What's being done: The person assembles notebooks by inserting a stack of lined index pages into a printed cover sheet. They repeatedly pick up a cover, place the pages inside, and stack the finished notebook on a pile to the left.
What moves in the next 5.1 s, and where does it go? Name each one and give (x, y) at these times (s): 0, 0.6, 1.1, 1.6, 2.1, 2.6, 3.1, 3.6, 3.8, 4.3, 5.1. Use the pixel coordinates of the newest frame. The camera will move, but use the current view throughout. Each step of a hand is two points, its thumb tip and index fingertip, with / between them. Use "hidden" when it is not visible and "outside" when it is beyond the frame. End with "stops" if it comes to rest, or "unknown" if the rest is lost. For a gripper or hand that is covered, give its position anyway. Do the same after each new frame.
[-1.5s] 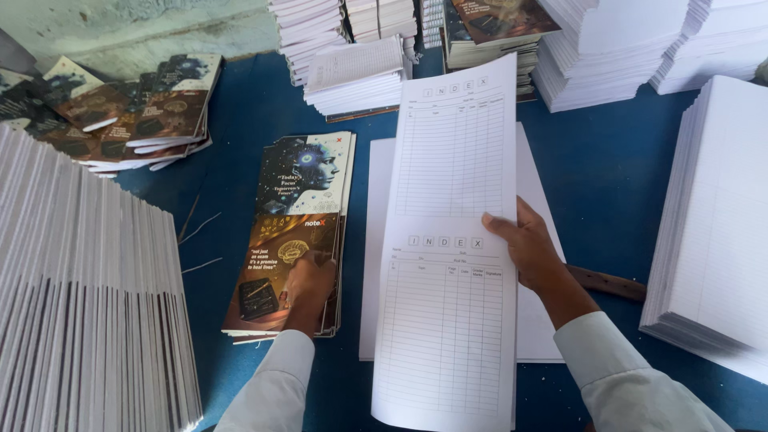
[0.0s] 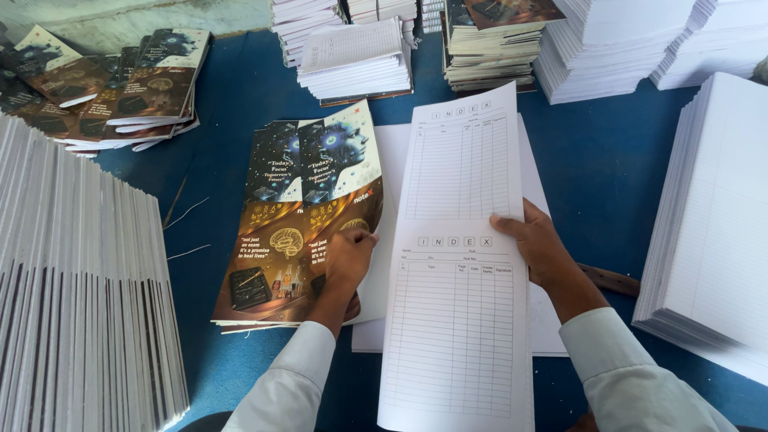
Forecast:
folded bundle of lined index pages: (460, 254) (466, 258) (491, 281) (470, 338) (460, 340) (449, 378) (442, 396) hidden hidden hidden hidden
printed noteX cover sheet: (342, 206) (404, 192) (441, 216) (423, 203) (429, 193) (445, 189) (437, 196) (439, 219) (444, 222) (453, 226) (445, 229)
left hand: (376, 236)/(372, 241) (430, 243)/(426, 243) (406, 245)/(387, 232) (372, 233)/(377, 230) (376, 230)/(381, 210) (377, 239)/(385, 207) (369, 207)/(369, 186) (368, 208)/(374, 197) (372, 210)/(381, 200) (378, 214)/(384, 205) (370, 210)/(384, 210)
right hand: (492, 218)/(492, 204) (494, 227)/(497, 214) (499, 229)/(499, 215) (489, 231)/(490, 217) (498, 223)/(493, 213) (507, 209)/(500, 192) (501, 213)/(494, 193) (486, 221)/(478, 199) (488, 222)/(482, 197) (496, 219)/(490, 194) (488, 226)/(479, 206)

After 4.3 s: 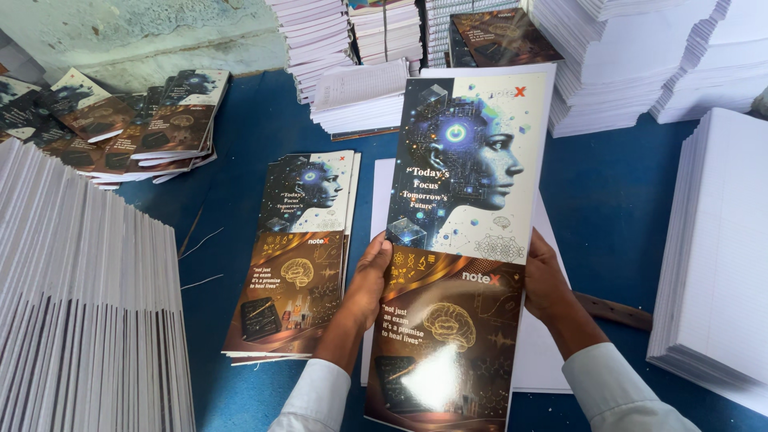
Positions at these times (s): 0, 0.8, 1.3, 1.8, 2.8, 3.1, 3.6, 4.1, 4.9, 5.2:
printed noteX cover sheet: (458, 254) (452, 257) (451, 258) (452, 260) (456, 260) (453, 257) (425, 256) (365, 262) outside outside
left hand: (386, 241)/(392, 233) (379, 237)/(392, 237) (377, 238)/(390, 237) (379, 238)/(392, 236) (402, 249)/(409, 241) (393, 243)/(400, 233) (361, 239)/(371, 225) (290, 261)/(291, 224) outside outside
right hand: (501, 247)/(495, 223) (494, 254)/(484, 234) (494, 254)/(484, 235) (494, 252)/(482, 235) (499, 253)/(491, 238) (540, 220)/(500, 222) (477, 253)/(465, 239) (461, 252)/(426, 238) (441, 284)/(434, 275) (432, 309)/(438, 293)

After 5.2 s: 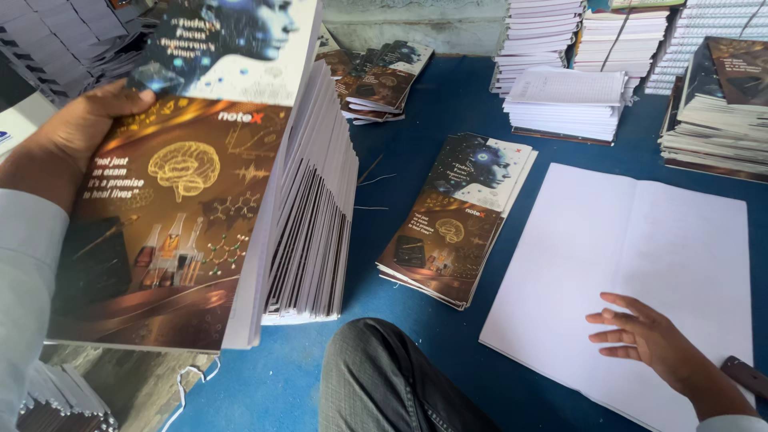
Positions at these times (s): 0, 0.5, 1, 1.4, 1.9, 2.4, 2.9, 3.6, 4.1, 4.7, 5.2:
printed noteX cover sheet: (204, 120) (212, 158) (216, 149) (223, 150) (230, 148) (333, 50) stops
left hand: (153, 94)/(166, 87) (176, 140)/(166, 138) (180, 137)/(166, 133) (187, 143)/(172, 139) (192, 140)/(191, 124) (362, 110)/(377, 90) (537, 225)/(530, 211) (503, 294)/(493, 283) (518, 318)/(496, 306) (511, 314)/(499, 301) (515, 297)/(512, 300)
right hand: (603, 305)/(606, 297) (603, 333)/(605, 316) (594, 332)/(606, 321) (590, 329)/(604, 319) (589, 329)/(607, 317) (598, 325)/(608, 315) (606, 330)/(617, 316) (602, 339)/(615, 323) (642, 344)/(655, 325) (696, 360)/(720, 345) (583, 339)/(591, 328)

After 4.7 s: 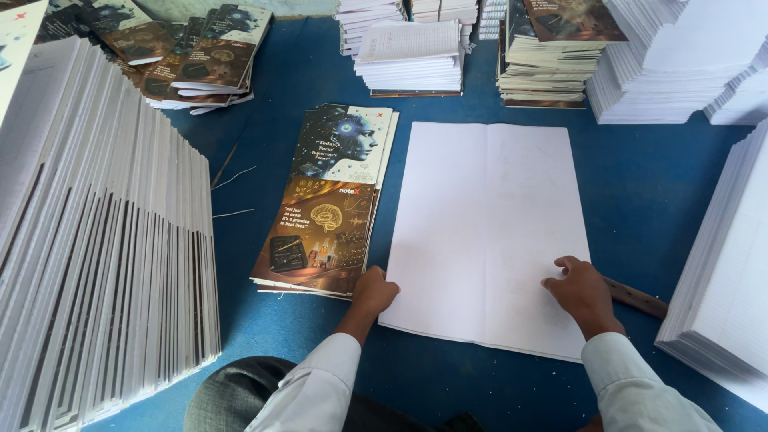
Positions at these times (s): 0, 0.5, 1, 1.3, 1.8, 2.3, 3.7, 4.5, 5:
folded bundle of ruled pages with red mark: (738, 246) (738, 246) (738, 246) (738, 246) (738, 246) (738, 246) (738, 246) (738, 246) outside
left hand: (396, 288)/(384, 278) (394, 273)/(393, 276) (412, 264)/(406, 268) (411, 264)/(407, 267) (406, 265)/(396, 272) (421, 248)/(406, 249) (391, 272)/(387, 256) stops
right hand: (545, 283)/(560, 263) (456, 297)/(462, 282) (420, 293)/(418, 295) (431, 294)/(428, 299) (431, 285)/(439, 297) (424, 297)/(430, 303) (580, 264)/(597, 248) (691, 249)/(723, 248) (705, 276)/(737, 282)

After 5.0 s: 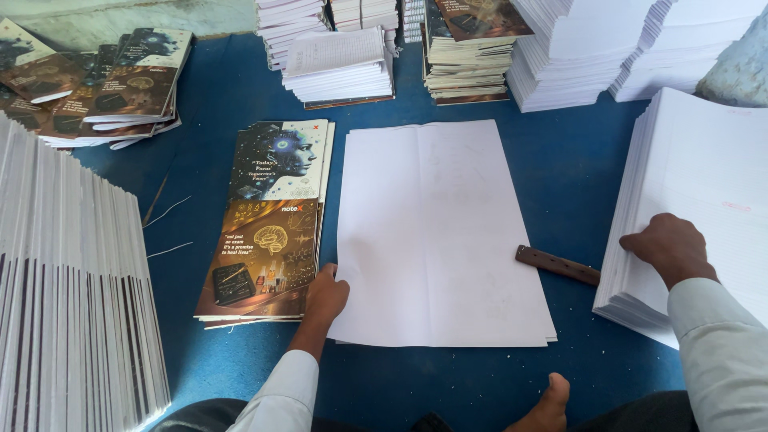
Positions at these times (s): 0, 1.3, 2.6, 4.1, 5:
folded bundle of ruled pages with red mark: (708, 206) (682, 226) (656, 159) (470, 214) (468, 211)
left hand: (340, 283)/(334, 266) (339, 284)/(335, 266) (342, 277)/(336, 262) (335, 270)/(333, 253) (337, 265)/(333, 248)
right hand: (621, 242)/(647, 244) (664, 241)/(720, 259) (687, 166)/(692, 153) (490, 213)/(492, 207) (491, 213)/(497, 209)

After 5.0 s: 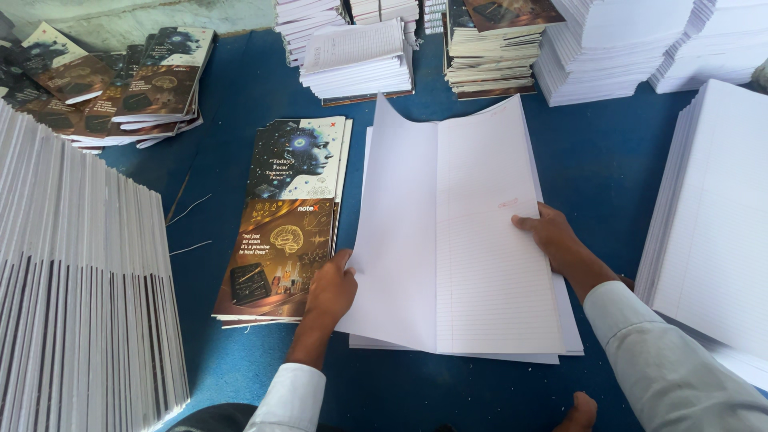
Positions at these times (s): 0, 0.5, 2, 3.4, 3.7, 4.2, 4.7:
large white index sheet: (430, 228) (419, 215) (471, 234) (471, 241) (473, 235) (471, 234) (472, 241)
folded bundle of ruled pages with red mark: (491, 222) (489, 228) (514, 217) (518, 210) (520, 198) (530, 357) (518, 181)
left hand: (351, 269)/(348, 251) (428, 252)/(429, 235) (416, 261)/(409, 253) (436, 271)/(433, 263) (440, 266)/(439, 257) (439, 268)/(439, 260) (436, 273)/(437, 266)
right hand: (515, 217)/(522, 212) (513, 222)/(518, 216) (501, 239)/(503, 233) (498, 243)/(504, 243) (501, 233)/(505, 233) (503, 234)/(506, 245) (498, 241)/(502, 245)

